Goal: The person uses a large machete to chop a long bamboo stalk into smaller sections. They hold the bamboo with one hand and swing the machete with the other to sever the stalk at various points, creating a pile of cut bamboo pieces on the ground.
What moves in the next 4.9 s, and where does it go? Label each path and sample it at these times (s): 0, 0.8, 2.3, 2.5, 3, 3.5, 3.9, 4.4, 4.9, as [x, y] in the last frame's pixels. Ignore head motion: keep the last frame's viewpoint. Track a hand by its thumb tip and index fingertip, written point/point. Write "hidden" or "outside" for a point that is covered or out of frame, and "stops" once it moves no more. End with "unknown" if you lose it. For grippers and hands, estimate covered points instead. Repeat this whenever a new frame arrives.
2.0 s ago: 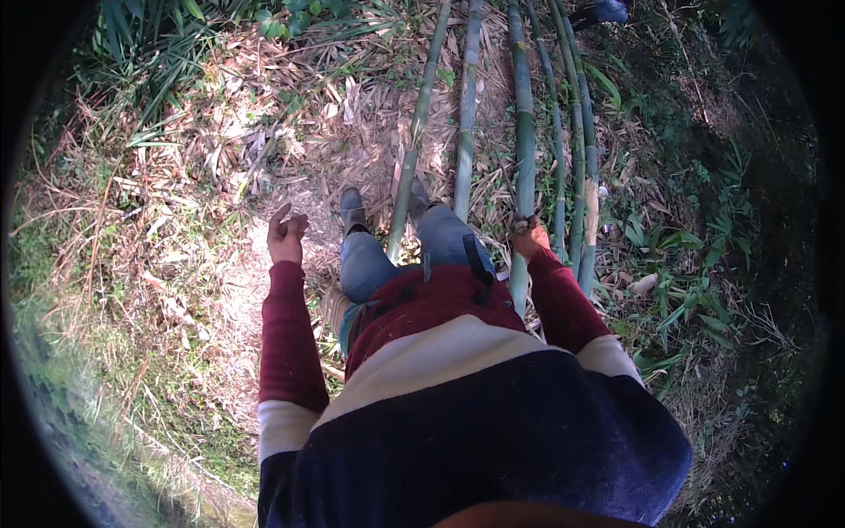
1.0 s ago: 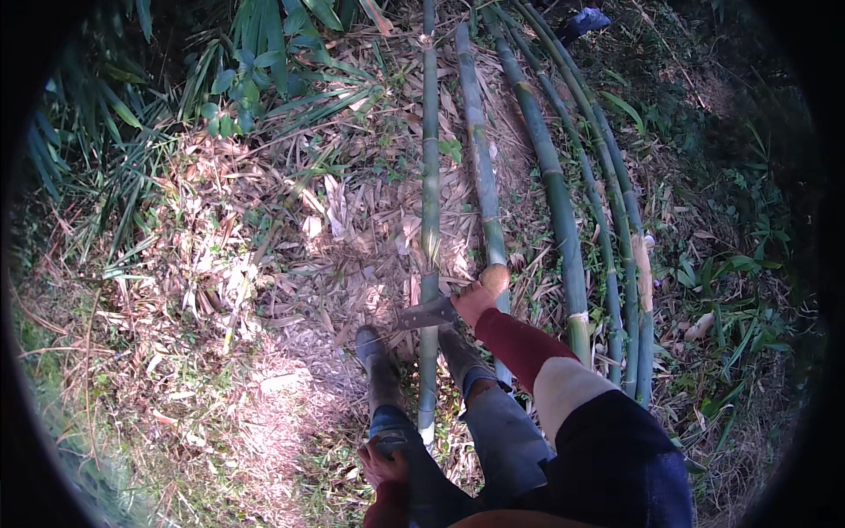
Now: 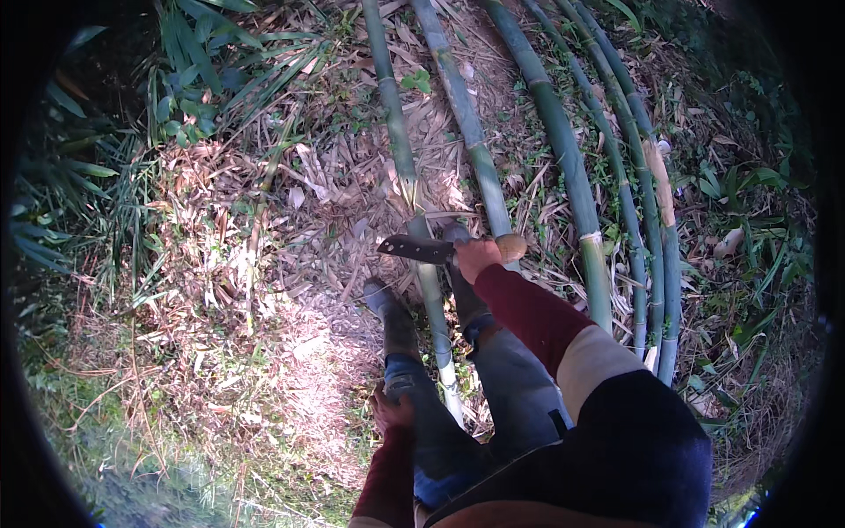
machete with perforated blade and wooden handle: [441, 251] [545, 351] outside [387, 485] [358, 478] [311, 463] outside hidden hidden
long green bamboo pole: [432, 297] [410, 183] [492, 414] [544, 456] [728, 502] hidden hidden hidden hidden
left hand: [403, 395]/[381, 382] [391, 106]/[381, 117] [464, 58]/[459, 65] [640, 56]/[633, 65] unknown
right hand: [465, 254]/[464, 248] [531, 374]/[533, 377] [397, 526]/[384, 524] [358, 470]/[353, 470] [263, 360]/[258, 356] [304, 427]/[299, 430] outside outside unknown

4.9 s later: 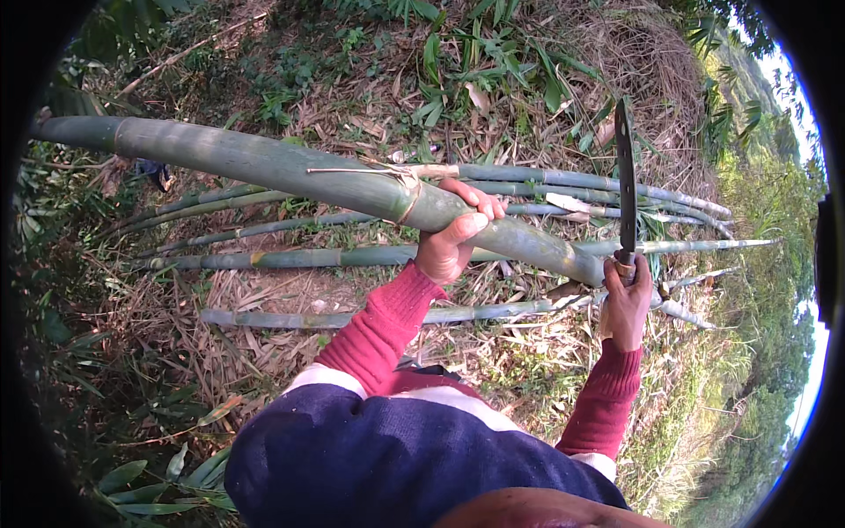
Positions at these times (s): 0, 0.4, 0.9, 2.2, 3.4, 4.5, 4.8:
machete with perforated blade and wooden handle: [627, 218] [617, 301] [638, 401] [657, 300] [504, 477] [600, 441] [565, 440]
long green bamboo pole: [502, 234] [593, 264] [636, 246] [664, 246] [546, 325] stops
left hand: [481, 224]/[475, 201] [448, 178]/[451, 181] [497, 129]/[503, 104] [526, 98]/[522, 84] [516, 305]/[515, 289] [540, 331]/[534, 324] [574, 313]/[569, 307]
right hand: [612, 268]/[620, 267] [595, 336]/[607, 334] [615, 409]/[615, 408] [640, 307]/[640, 305] [497, 475]/[490, 480] [596, 440]/[593, 452] [561, 440]/[557, 448]

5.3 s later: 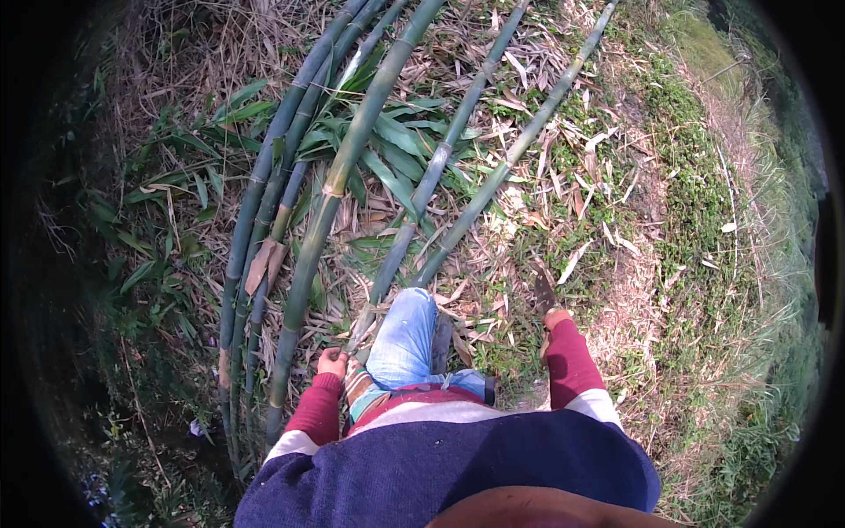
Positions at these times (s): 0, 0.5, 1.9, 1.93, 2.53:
machete with perforated blade and wooden handle: [547, 301] [532, 326] [344, 273] [347, 273] [388, 205]
left hand: [343, 353]/[338, 351] [391, 218]/[387, 216] [610, 258]/[610, 258] [612, 264]/[613, 265] [489, 291]/[498, 304]
right hand: [543, 328]/[549, 322] [515, 339]/[522, 348] [355, 261]/[341, 253] [357, 256]/[343, 249] [396, 193]/[381, 189]

